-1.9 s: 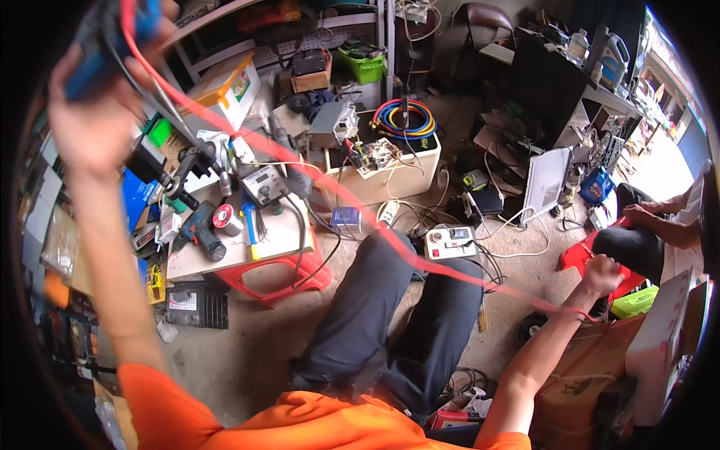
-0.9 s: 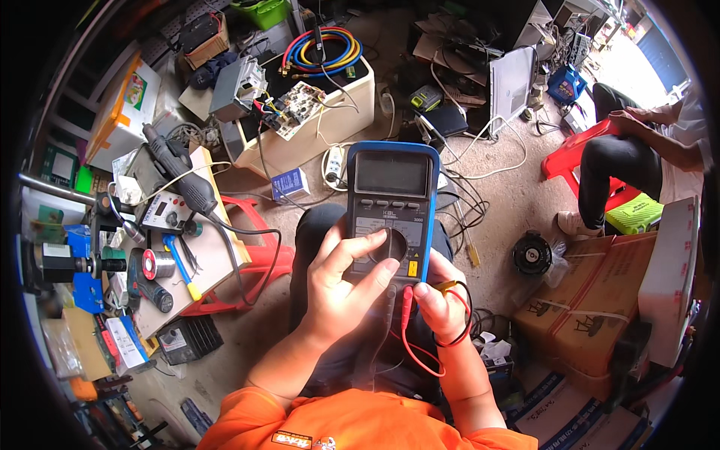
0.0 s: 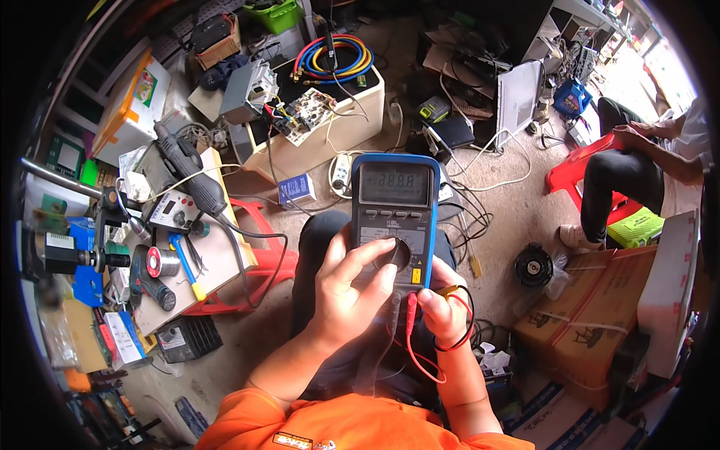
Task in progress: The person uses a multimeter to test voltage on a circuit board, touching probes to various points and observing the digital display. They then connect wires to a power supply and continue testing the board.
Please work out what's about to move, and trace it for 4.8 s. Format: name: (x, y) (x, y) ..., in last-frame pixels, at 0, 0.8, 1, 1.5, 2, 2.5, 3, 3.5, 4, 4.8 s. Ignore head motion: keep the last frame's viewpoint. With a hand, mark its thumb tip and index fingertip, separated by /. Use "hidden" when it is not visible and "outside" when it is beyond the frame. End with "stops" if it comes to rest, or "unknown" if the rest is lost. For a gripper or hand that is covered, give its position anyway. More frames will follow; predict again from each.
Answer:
blue and grey digital multimeter: (394, 227) (404, 228) (408, 238) (389, 222) (381, 219) (352, 165) (355, 163) (354, 162) (354, 161) (346, 162)
pair of yellow test probes with red and black leads: (449, 291) (457, 290) (474, 287) (485, 269) (457, 104) (314, 69) (307, 80) (299, 97) (296, 99) (290, 104)
left hand: (389, 271)/(390, 243) (391, 266)/(368, 211) (400, 266)/(412, 196) (376, 215)/(392, 194) (367, 221)/(388, 202) (343, 174)/(355, 158) (349, 173)/(357, 157) (349, 171)/(356, 157) (349, 171)/(354, 156) (339, 163)/(353, 154)
right hand: (421, 293)/(408, 247) (432, 291)/(414, 246) (459, 293)/(431, 255) (520, 250)/(493, 261) (458, 94)/(449, 91) (301, 69)/(300, 69) (296, 88)/(297, 88) (290, 106)/(292, 107) (290, 108)/(291, 108) (286, 112)/(288, 111)

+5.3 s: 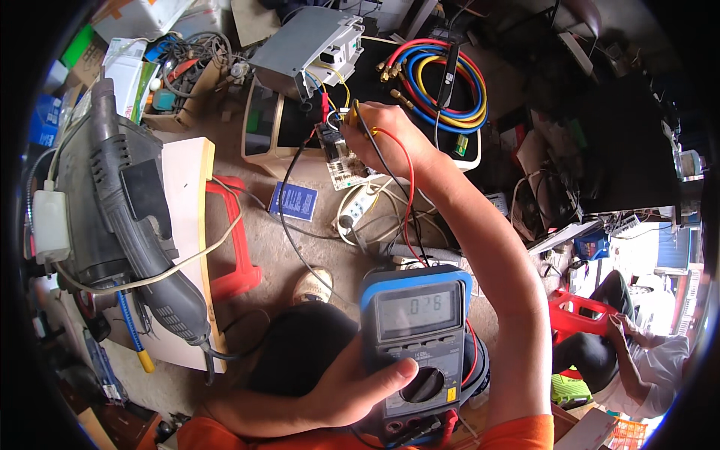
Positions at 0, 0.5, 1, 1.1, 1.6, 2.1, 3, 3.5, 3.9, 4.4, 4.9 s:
pair of yellow test probes with red and black leads: (358, 119) (365, 119) (364, 122) (362, 123) (353, 124) (351, 117) (360, 111) (355, 110) (354, 106) stops
right hand: (347, 131)/(359, 135) (352, 126)/(359, 128) (353, 128)/(358, 127) (351, 130)/(357, 129) (340, 136)/(354, 135) (340, 131)/(353, 131) (338, 124)/(355, 128) stops

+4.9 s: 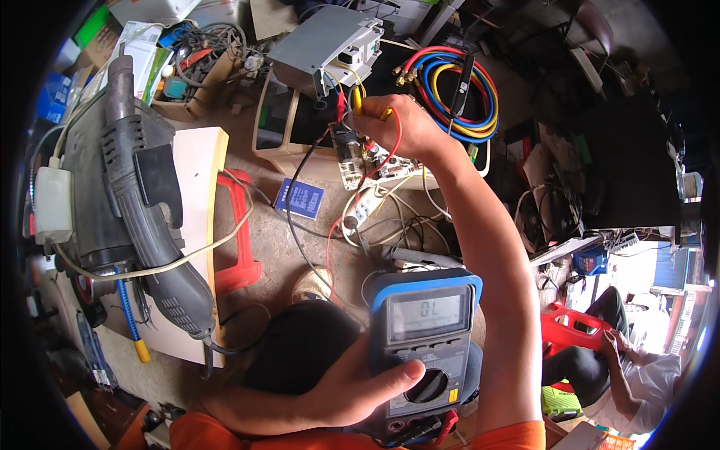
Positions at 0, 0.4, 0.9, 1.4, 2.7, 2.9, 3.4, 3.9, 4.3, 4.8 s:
blue and grey digital multimeter: (424, 353) (425, 354) (426, 354) (426, 354) (416, 368) (415, 370) (385, 403) (373, 386) (375, 376) (376, 378)
pair of yellow test probes with red and black leads: (367, 107) (367, 108) (368, 107) (367, 107) (432, 153) (437, 195) (378, 219) (370, 207) (380, 214) (373, 220)
right hand: (351, 122)/(367, 127) (352, 124)/(365, 126) (352, 123)/(367, 127) (352, 123)/(367, 126) (420, 141)/(412, 133) (437, 180)/(435, 164) (381, 214)/(387, 203) (369, 197)/(383, 195) (390, 208)/(389, 191) (366, 201)/(376, 193)

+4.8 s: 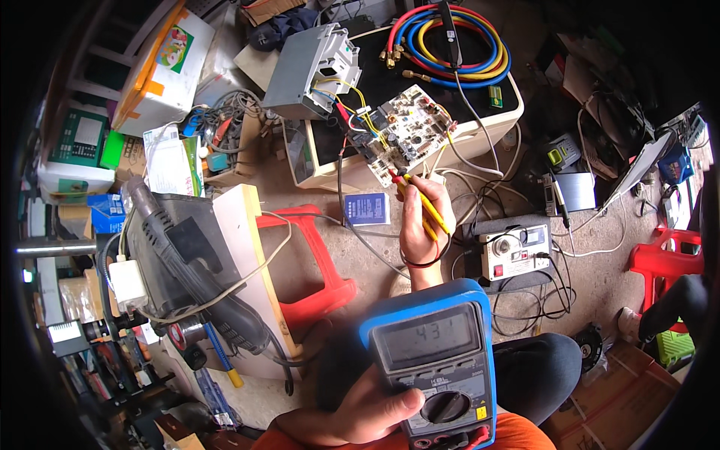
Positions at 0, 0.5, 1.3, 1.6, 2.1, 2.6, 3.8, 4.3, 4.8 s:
blue and grey digital multimeter: (434, 372) (430, 374) (422, 375) (422, 377) (420, 373) (337, 374) (335, 344) (339, 341) (329, 351)
pair of yellow test probes with red and black leads: (421, 207) (418, 206) (418, 203) (414, 197) (414, 200) (450, 199) (439, 241) (461, 247) (468, 242)
right hand: (407, 191)/(412, 180) (405, 194)/(409, 181) (404, 190)/(414, 178) (404, 182)/(414, 172) (403, 183)/(414, 172) (430, 180)/(440, 167) (423, 252)/(445, 251) (475, 224)/(464, 234) (486, 234)/(467, 228)

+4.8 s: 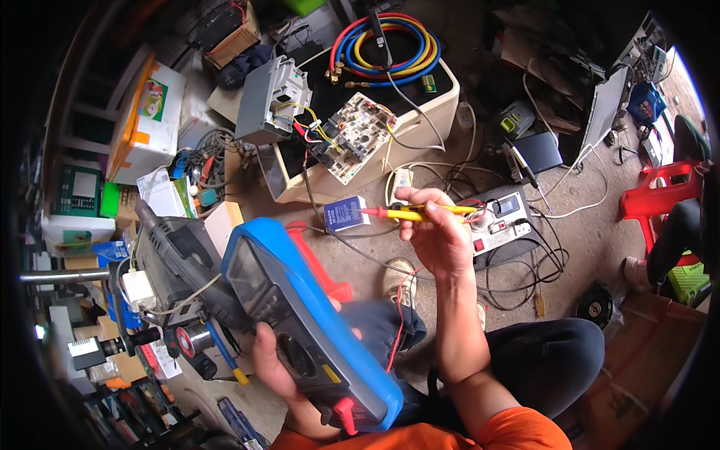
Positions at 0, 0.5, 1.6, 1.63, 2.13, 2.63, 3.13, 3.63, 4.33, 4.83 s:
blue and grey digital multimeter: (304, 323) (306, 321) (304, 322) (303, 322) (302, 314) (309, 314) (331, 319) (330, 295) (324, 298) (323, 298)
pair of yellow test probes with red and black leads: (416, 211) (412, 222) (437, 218) (439, 219) (463, 258) (464, 280) (400, 204) (377, 198) (380, 204) (387, 204)
left hand: (241, 325)/(302, 285) (243, 320)/(299, 282) (246, 317)/(295, 283) (245, 318)/(294, 285) (239, 316)/(311, 284) (248, 316)/(295, 278) (285, 329)/(316, 289) (310, 317)/(321, 278) (299, 319)/(304, 279) (298, 322)/(301, 279)
right hand: (431, 201)/(413, 199) (416, 202)/(391, 202) (446, 199)/(426, 195) (444, 205)/(428, 191) (482, 235)/(451, 230) (472, 264)/(438, 254) (392, 191)/(394, 180) (363, 184)/(372, 174) (369, 196)/(372, 183) (382, 192)/(387, 184)

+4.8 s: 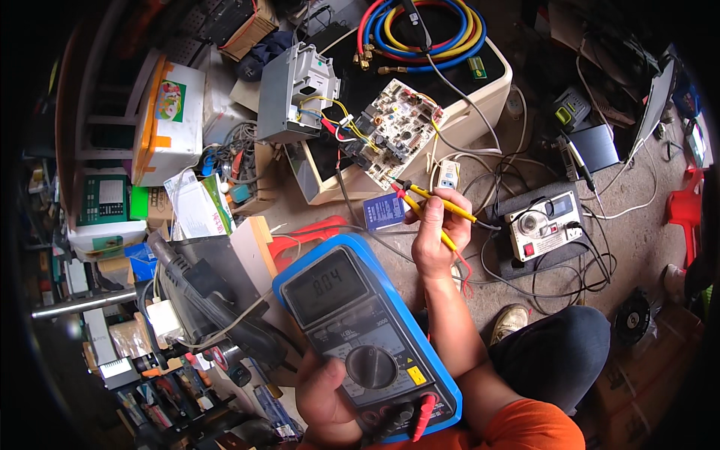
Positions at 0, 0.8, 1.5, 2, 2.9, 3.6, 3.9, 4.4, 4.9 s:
pair of yellow test probes with red and black leads: (434, 214) (411, 195) stops
left hand: (332, 366)/(336, 309) (338, 372)/(342, 311) (340, 374)/(345, 314) stops
right hand: (429, 200)/(434, 191) (400, 186)/(411, 176) (396, 181)/(407, 173) stops

